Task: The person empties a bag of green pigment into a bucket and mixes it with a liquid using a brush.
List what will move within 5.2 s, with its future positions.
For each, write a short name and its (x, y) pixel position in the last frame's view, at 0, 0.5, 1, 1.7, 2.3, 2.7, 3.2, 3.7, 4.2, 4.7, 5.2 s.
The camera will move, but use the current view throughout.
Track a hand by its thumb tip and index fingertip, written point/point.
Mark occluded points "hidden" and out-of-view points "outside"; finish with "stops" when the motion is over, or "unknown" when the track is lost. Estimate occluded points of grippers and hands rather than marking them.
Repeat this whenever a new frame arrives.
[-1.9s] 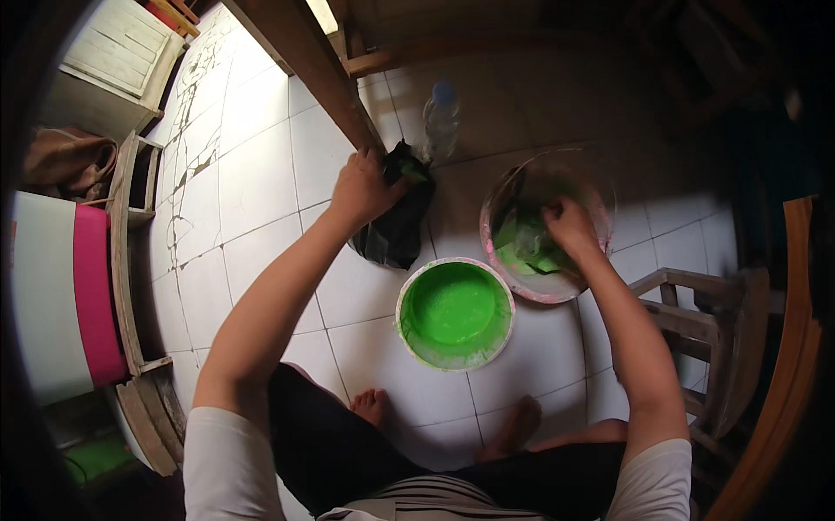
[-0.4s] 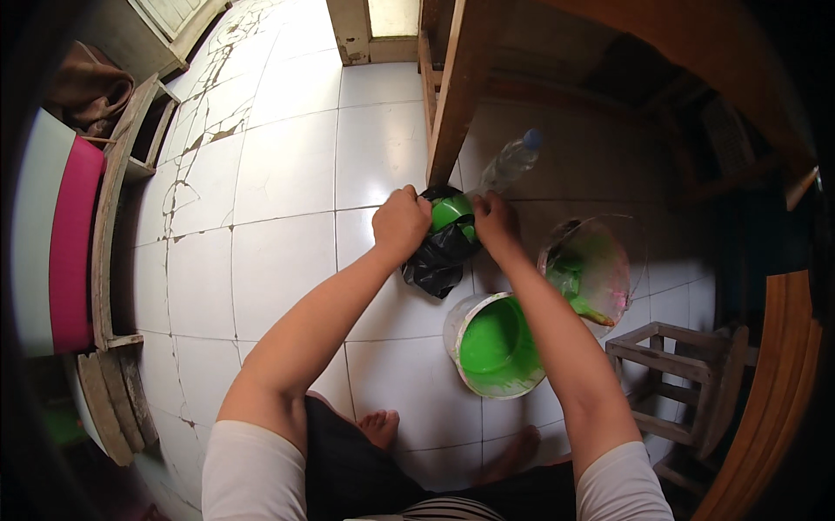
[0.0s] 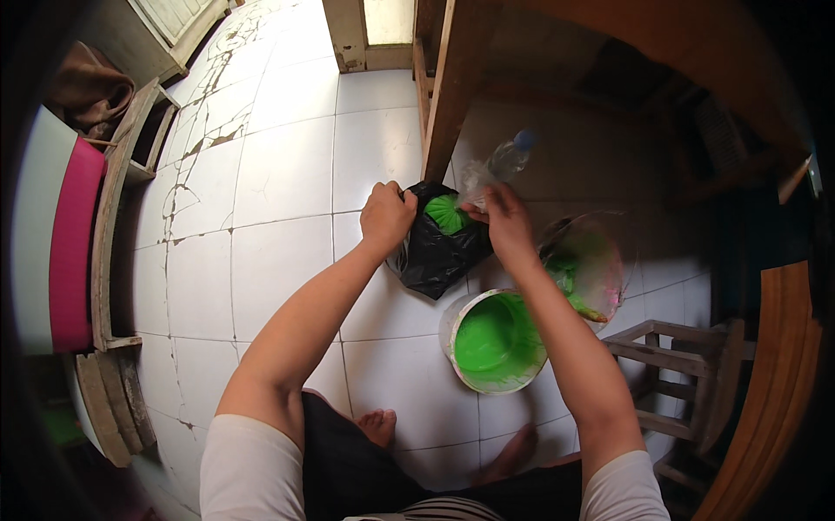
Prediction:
clear bag of green pigment: (451, 211) (466, 223) (647, 271) (593, 335) (600, 333) (618, 362) (629, 402) (626, 407) (630, 409) (637, 414) (636, 416)
black plastic bag: (436, 250) (429, 265) (452, 237) stops
left hand: (411, 191)/(397, 198) (409, 200)/(395, 199) (554, 113)/(594, 155) (598, 326)/(550, 285) (601, 368)/(559, 278) (601, 399)/(576, 308) (604, 425)/(585, 338) (600, 435)/(589, 340) (599, 418)/(586, 336) (601, 425)/(592, 344) (611, 433)/(604, 342)
right hand: (489, 188)/(479, 194) (560, 156)/(530, 155) (774, 203)/(756, 186) (580, 377)/(577, 287) (606, 349)/(597, 293) (676, 286)/(684, 281) (664, 280)/(637, 318) (662, 296)/(634, 337) (694, 319)/(657, 370) (725, 301)/(683, 363) (708, 279)/(677, 348)

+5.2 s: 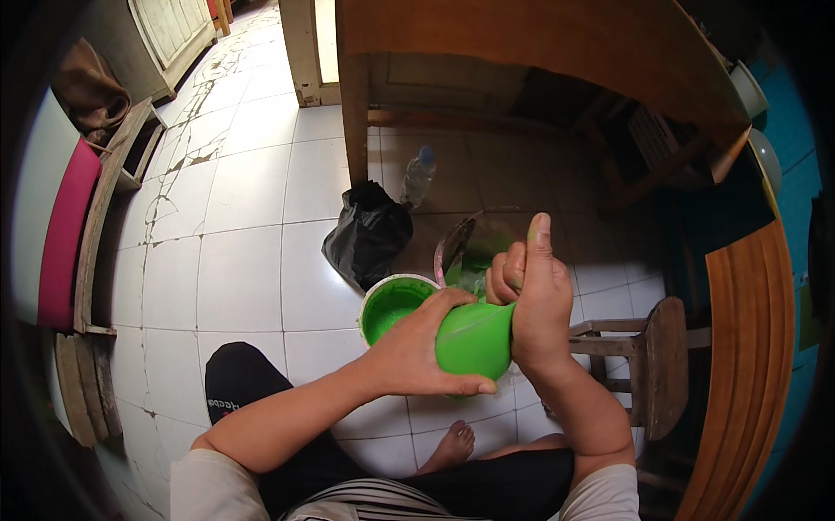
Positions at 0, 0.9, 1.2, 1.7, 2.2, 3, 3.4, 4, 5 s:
clear bag of green pigment: (475, 340) (463, 328) (460, 331) (458, 349) (483, 394) (476, 374) (475, 366) stops
left hand: (488, 385)/(475, 299) (478, 363)/(465, 292) (476, 366)/(466, 293) (471, 390)/(470, 314) (493, 419)/(494, 373) (486, 389)/(485, 357) (480, 374)/(487, 363) (483, 375)/(488, 358) (479, 377)/(487, 370)
right hand: (545, 216)/(529, 286) (507, 306)/(501, 278) (497, 311)/(502, 297) (495, 349)/(494, 344) (519, 401)/(529, 384) (488, 373)/(489, 377) (491, 364)/(488, 368) (495, 363)/(491, 366) (521, 296)/(521, 296)

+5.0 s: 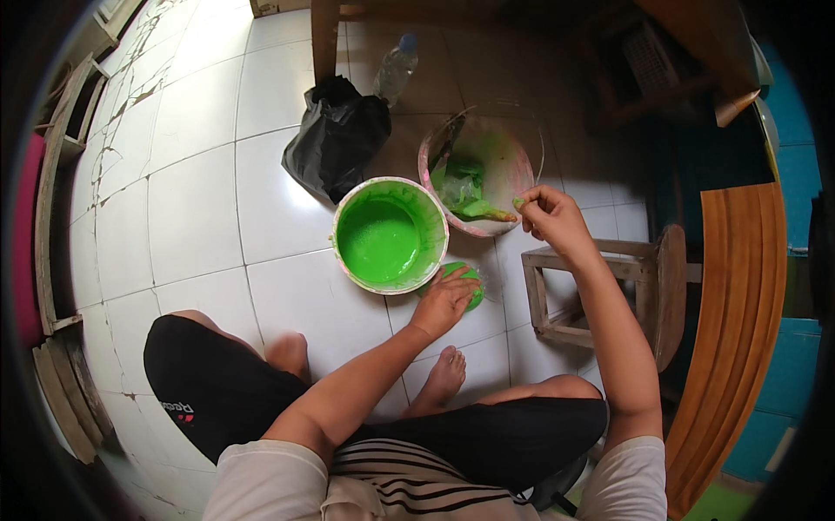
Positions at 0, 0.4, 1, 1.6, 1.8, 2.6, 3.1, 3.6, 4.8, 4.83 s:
clear bag of green pigment: (463, 285) (459, 300) (501, 305) (465, 287) (459, 282) (459, 276) (463, 281) stops
left hand: (469, 298)/(477, 290) (473, 311)/(482, 302) (500, 299)/(508, 283) (418, 243)/(443, 249) (411, 239)/(437, 247) (427, 229)/(442, 247) (428, 233)/(444, 254) (426, 236)/(440, 254) stops
right hand: (521, 204)/(519, 205) (495, 176)/(501, 172) (490, 236)/(460, 258) (467, 253)/(458, 267) (462, 250)/(460, 265) (457, 247)/(460, 251) (458, 251)/(460, 252) (456, 252)/(462, 254) (452, 261)/(458, 256) (452, 261)/(458, 256)

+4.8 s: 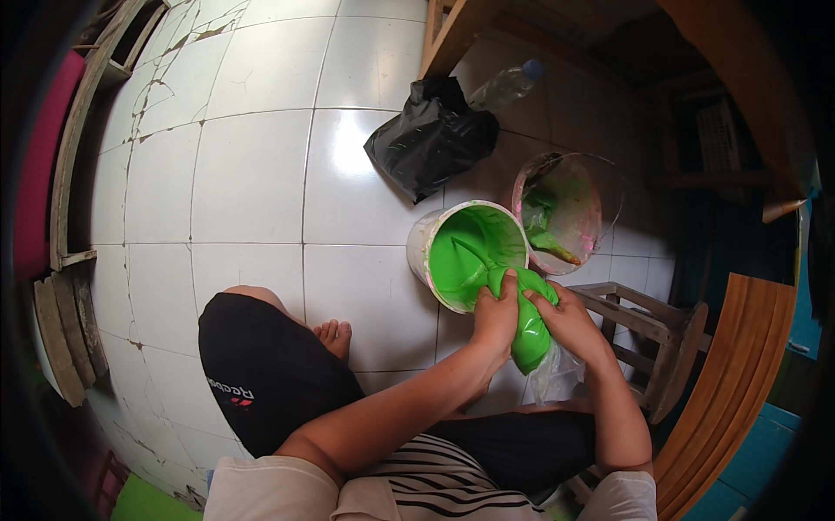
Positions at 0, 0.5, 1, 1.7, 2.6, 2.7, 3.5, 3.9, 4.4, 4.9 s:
left hand: (508, 268)/(512, 283) (508, 271)/(514, 285) (507, 273)/(514, 287) (504, 277)/(509, 281) (502, 275)/(510, 280) (508, 275)/(511, 280) (496, 287)/(496, 280) (494, 278)/(496, 275) stops
right hand: (529, 295)/(530, 288) (528, 298)/(527, 291) (526, 301)/(527, 290) (525, 304)/(525, 288) (523, 309)/(524, 286) (524, 311)/(528, 285) (525, 314)/(527, 286) (524, 311)/(526, 283) (525, 315)/(524, 283) (522, 315)/(516, 273)

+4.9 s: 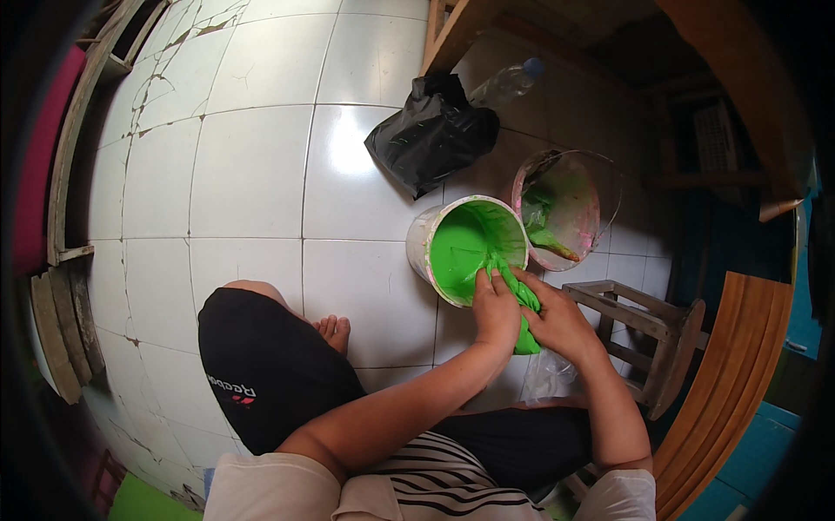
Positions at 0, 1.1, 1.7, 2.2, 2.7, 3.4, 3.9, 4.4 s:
left hand: (495, 268)/(501, 272) (493, 267)/(503, 276) (498, 265)/(509, 275) (497, 270)/(506, 281) (508, 280)/(507, 282) (506, 283)/(511, 283) (493, 273)/(509, 274) (496, 271)/(513, 276)
right hand: (522, 310)/(515, 268) (522, 312)/(510, 267) (536, 289)/(515, 277) (519, 281)/(518, 270) (502, 284)/(505, 276) (507, 277)/(505, 275) (510, 280)/(502, 271) (511, 283)/(513, 268)

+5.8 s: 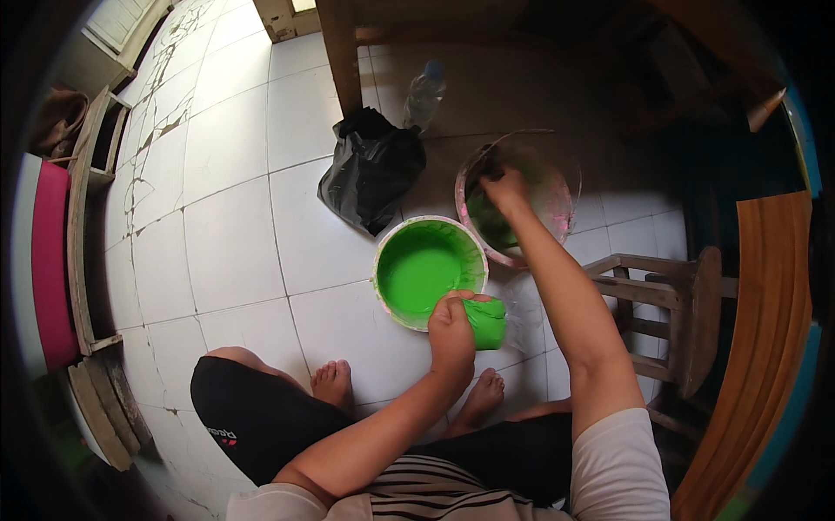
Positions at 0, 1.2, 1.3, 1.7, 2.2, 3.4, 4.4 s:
clear bag of green pigment: (487, 322) (492, 313) (492, 313) (495, 313) (497, 315) (551, 190) (496, 208)
putty knife with dark handle: (483, 167) (501, 254) (495, 252) (500, 233) (494, 236) (457, 287) (447, 291)
left hand: (454, 293)/(471, 296) (454, 285)/(474, 287) (455, 285)/(475, 288) (459, 285)/(478, 286) (466, 289)/(485, 293) (543, 107)/(545, 132) (482, 179)/(478, 186)
right hand: (476, 179)/(494, 168) (496, 264)/(495, 248) (489, 261)/(489, 247) (510, 214)/(513, 211) (497, 225)/(500, 224) (455, 297)/(450, 276) (451, 305)/(440, 282)

